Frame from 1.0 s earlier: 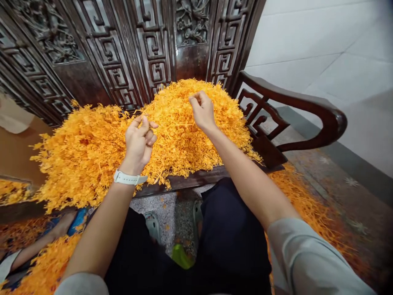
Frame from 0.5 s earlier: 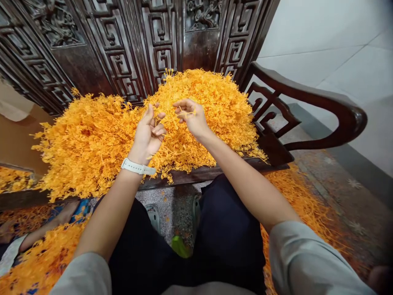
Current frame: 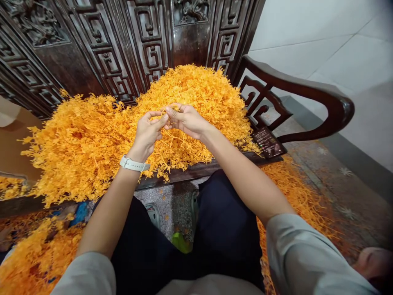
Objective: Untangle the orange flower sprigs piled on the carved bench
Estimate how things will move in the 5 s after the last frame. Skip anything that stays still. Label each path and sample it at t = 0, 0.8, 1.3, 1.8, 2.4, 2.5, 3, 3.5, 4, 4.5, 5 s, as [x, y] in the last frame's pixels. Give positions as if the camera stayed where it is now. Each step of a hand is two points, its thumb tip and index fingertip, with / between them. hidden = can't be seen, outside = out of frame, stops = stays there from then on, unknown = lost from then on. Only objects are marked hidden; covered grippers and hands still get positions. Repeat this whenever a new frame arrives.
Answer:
orange flower sprig: [165, 118] [175, 122] [169, 124] [164, 121] [172, 131] [172, 130] [166, 125] [166, 127] [171, 138] [116, 95] [152, 121]
left hand: [170, 113]/[160, 115] [185, 125]/[175, 125] [165, 110]/[163, 124] [162, 112]/[161, 127] [179, 127]/[172, 137] [177, 127]/[172, 132] [170, 116]/[163, 120] [167, 109]/[166, 120] [166, 111]/[165, 122] [123, 102]/[123, 108] [161, 117]/[154, 129]
right hand: [165, 108]/[167, 112] [174, 92]/[172, 112] [172, 86]/[171, 110] [163, 94]/[160, 108] [162, 95]/[174, 115] [165, 93]/[174, 114] [163, 95]/[170, 115] [162, 93]/[170, 113] [169, 88]/[179, 108] [184, 71]/[184, 70] [161, 106]/[163, 105]

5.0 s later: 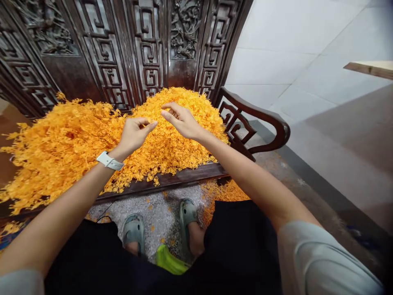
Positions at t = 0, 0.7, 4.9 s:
orange flower sprig: [151, 125] [169, 106] hidden
left hand: [159, 122]/[152, 131] [160, 106]/[158, 105] [173, 206]/[173, 205]
right hand: [161, 113]/[161, 113] [175, 93]/[171, 114] unknown

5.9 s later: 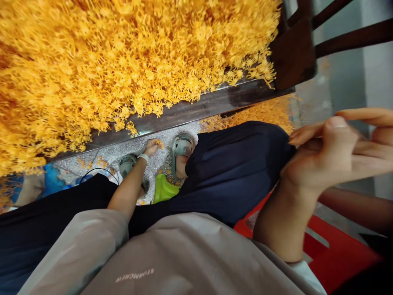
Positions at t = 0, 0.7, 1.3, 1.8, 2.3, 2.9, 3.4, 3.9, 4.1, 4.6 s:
small bunch of orange flower pieces: [159, 144] [177, 146] hidden hidden hidden hidden hidden hidden hidden hidden
left hand: [164, 142]/[162, 144] [177, 154]/[175, 148] unknown
right hand: [332, 125]/[337, 124] [324, 119]/[338, 118] [320, 120]/[319, 117] [82, 195]/[96, 191] [55, 190]/[75, 182] [31, 211]/[49, 207] [27, 211]/[40, 207] [23, 211]/[35, 208] [2, 207]/[26, 196] unknown

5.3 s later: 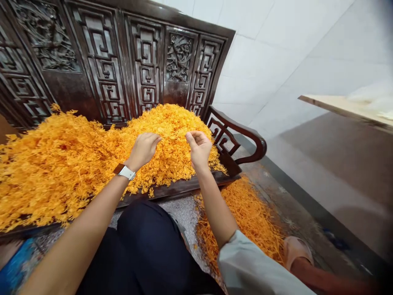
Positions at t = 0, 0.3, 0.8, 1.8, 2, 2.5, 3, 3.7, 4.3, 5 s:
tangled orange flower sprig: [171, 138] [166, 137] [168, 140] [171, 138] [164, 138] [158, 137] [156, 130] [162, 135] [158, 139] [155, 143]
left hand: [160, 139]/[160, 142] [161, 137]/[161, 140] [165, 144]/[164, 147] [158, 140]/[165, 139] [154, 138]/[160, 139] [145, 127]/[149, 132] [154, 128]/[152, 137] [164, 132]/[156, 144] [159, 134]/[158, 141] [155, 142]/[149, 138]
right hand: [187, 133]/[189, 135] [178, 135]/[182, 130] [176, 127]/[172, 133] [187, 131]/[182, 142] [177, 136]/[172, 146] [181, 132]/[176, 139] unknown

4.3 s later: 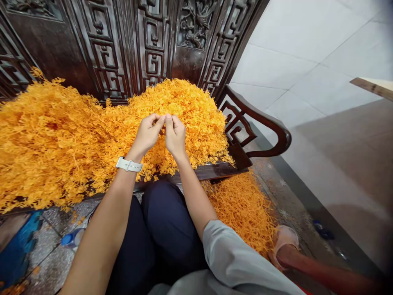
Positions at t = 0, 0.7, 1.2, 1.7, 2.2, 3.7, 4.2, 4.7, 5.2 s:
tangled orange flower sprig: [165, 123] [161, 129] [149, 125] [166, 123] [154, 124] [146, 114] [163, 118] [160, 124] [168, 131]
left hand: [166, 117]/[164, 125] [160, 126]/[153, 122] [150, 109]/[150, 113] [166, 123]/[163, 132] [160, 123]/[151, 126] [146, 104]/[137, 89] [161, 108]/[159, 116] [155, 110]/[153, 118] [162, 111]/[159, 118]
right hand: [167, 114]/[167, 128] [176, 106]/[174, 127] [178, 100]/[174, 106] [168, 93]/[164, 114] [182, 96]/[179, 119] [173, 97]/[172, 108] [175, 104]/[167, 117] [165, 103]/[169, 119] [167, 103]/[172, 119]

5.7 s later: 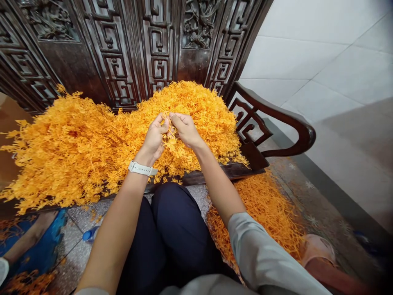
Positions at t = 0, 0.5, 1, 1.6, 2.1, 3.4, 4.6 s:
tangled orange flower sprig: [171, 136] [171, 137] [153, 119] [165, 123] [134, 107] [175, 129] [169, 127]
left hand: [173, 120]/[170, 120] [170, 121]/[166, 121] [147, 111]/[145, 114] [163, 112]/[159, 117] [144, 116]/[140, 109] [183, 129]/[178, 136] [175, 123]/[172, 123]
right hand: [169, 110]/[170, 125] [175, 109]/[184, 122] [190, 83]/[195, 87] [170, 116]/[173, 123] [179, 105]/[185, 99] [178, 94]/[177, 109] [177, 103]/[177, 115]

